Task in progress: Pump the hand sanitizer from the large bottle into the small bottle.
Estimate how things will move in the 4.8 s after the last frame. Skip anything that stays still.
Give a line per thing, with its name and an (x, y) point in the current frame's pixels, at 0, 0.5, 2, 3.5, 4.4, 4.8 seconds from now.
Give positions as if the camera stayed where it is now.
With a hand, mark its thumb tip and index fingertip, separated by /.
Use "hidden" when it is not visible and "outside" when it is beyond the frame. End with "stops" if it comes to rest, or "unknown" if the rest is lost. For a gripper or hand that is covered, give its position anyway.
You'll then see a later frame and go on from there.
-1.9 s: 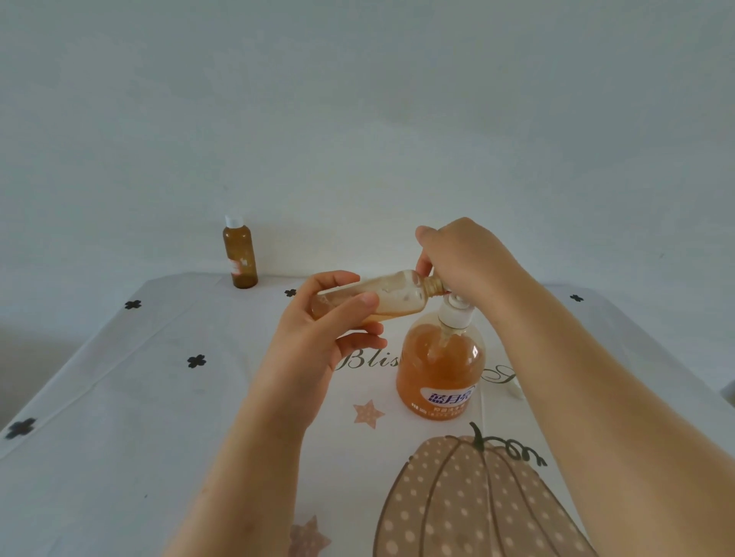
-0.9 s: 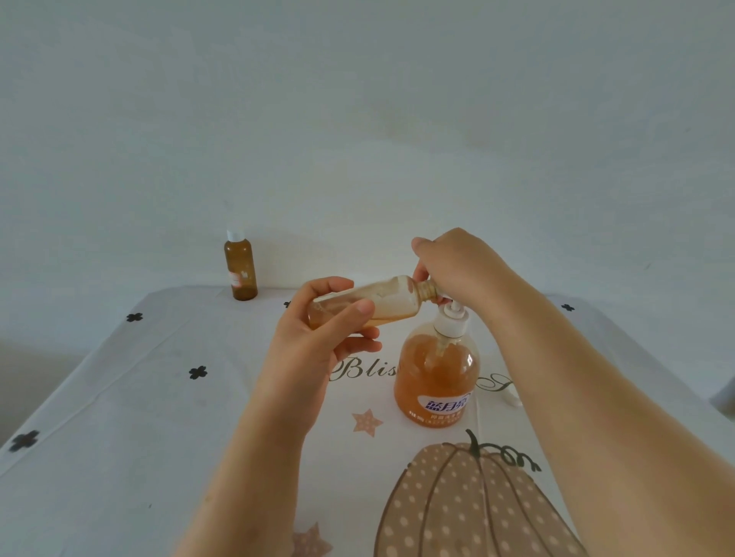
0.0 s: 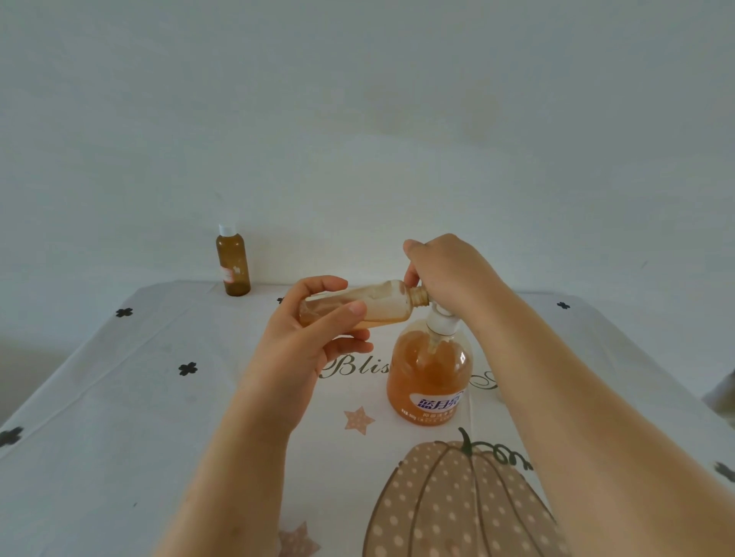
right hand: (414, 246)/(404, 285) (415, 232)/(406, 279) (426, 232)/(413, 277) (420, 222)/(408, 283) (416, 221)/(407, 278) (419, 232)/(407, 283)

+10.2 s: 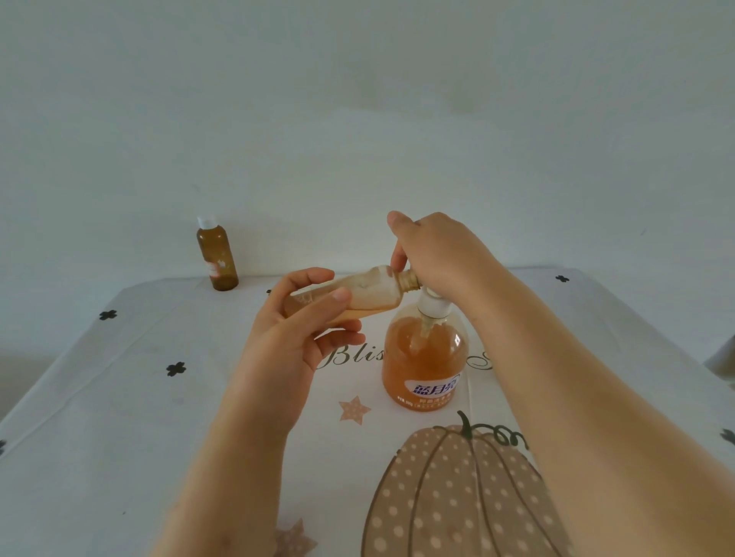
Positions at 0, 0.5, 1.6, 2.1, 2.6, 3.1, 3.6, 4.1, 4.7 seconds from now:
left hand: (346, 294)/(337, 274) (345, 287)/(341, 271) (341, 294)/(337, 271) (342, 296)/(339, 273) (342, 298)/(337, 274) (341, 287)/(337, 268) stops
right hand: (405, 217)/(394, 251) (393, 201)/(400, 259) (389, 206)/(398, 262) (405, 213)/(403, 255) (402, 216)/(404, 260) (402, 208)/(404, 252) (407, 212)/(406, 256) (405, 206)/(406, 251) (402, 184)/(406, 250)

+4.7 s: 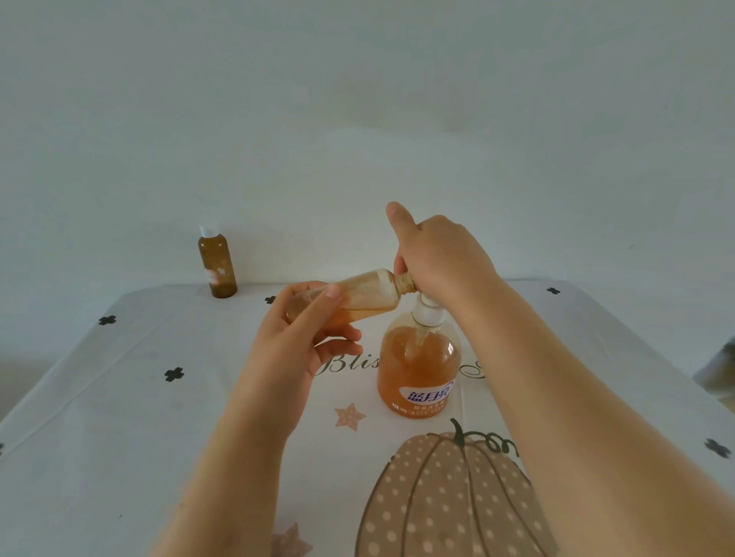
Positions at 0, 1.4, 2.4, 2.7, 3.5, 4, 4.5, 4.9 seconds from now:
small clear plastic bottle: (349, 297) (345, 299) (353, 303) (359, 312) stops
left hand: (338, 290)/(341, 288) (337, 294)/(333, 283) (354, 325)/(351, 294) (369, 343)/(363, 291) (388, 334)/(375, 288) (381, 332)/(369, 285) (376, 339)/(365, 287) (381, 334)/(368, 283)
right hand: (397, 199)/(400, 261) (399, 217)/(396, 270) (391, 217)/(397, 266) (393, 224)/(397, 270) (394, 227)/(390, 277) (398, 231)/(400, 262) (404, 233)/(401, 273) (404, 235)/(400, 272)

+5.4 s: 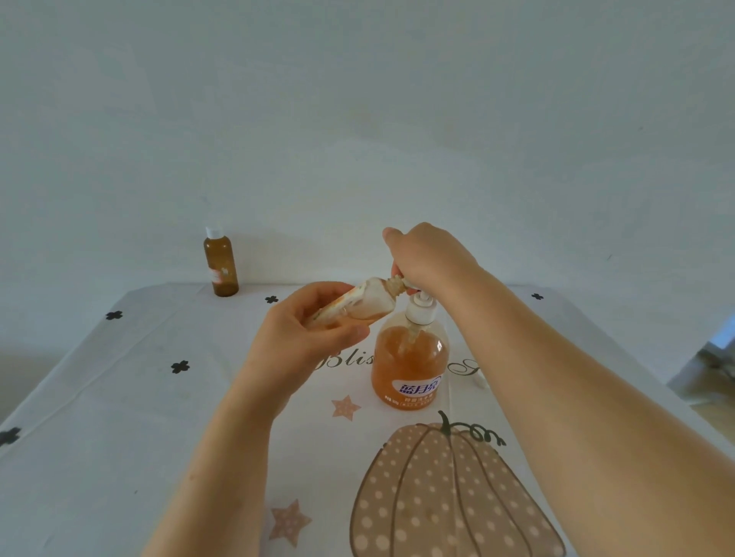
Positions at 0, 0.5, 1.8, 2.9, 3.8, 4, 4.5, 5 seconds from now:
left hand: (363, 334)/(359, 296) (368, 336)/(356, 293) (364, 337)/(355, 305) (355, 336)/(352, 312) (348, 319)/(352, 299) (349, 322)/(354, 300) (351, 322)/(352, 297) (358, 318)/(354, 297)

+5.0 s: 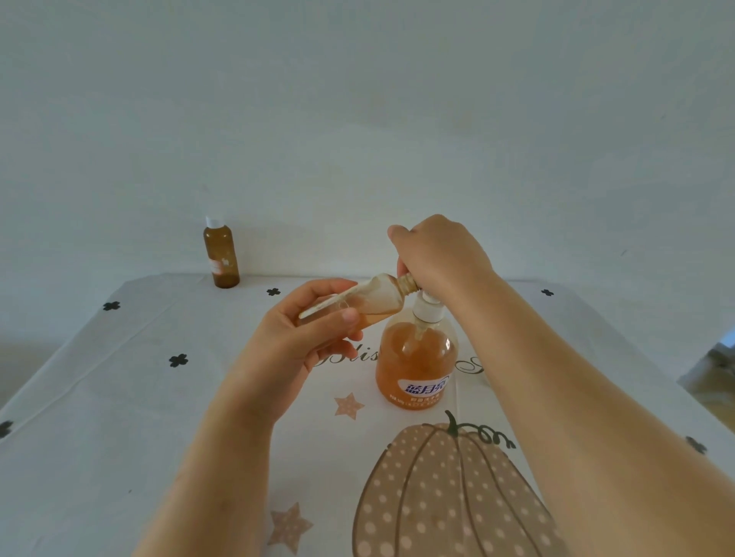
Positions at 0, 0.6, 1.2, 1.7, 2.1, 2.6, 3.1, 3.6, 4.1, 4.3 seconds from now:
left hand: (364, 314)/(359, 292) (356, 318)/(356, 297) (353, 310)/(357, 294) (354, 312)/(354, 301) (357, 300)/(355, 288) (353, 304)/(352, 292) (357, 303)/(354, 292) (347, 305)/(354, 291) stops
right hand: (403, 232)/(404, 265) (403, 240)/(403, 265) (395, 227)/(401, 263) (398, 237)/(403, 270) (403, 215)/(403, 261) stops

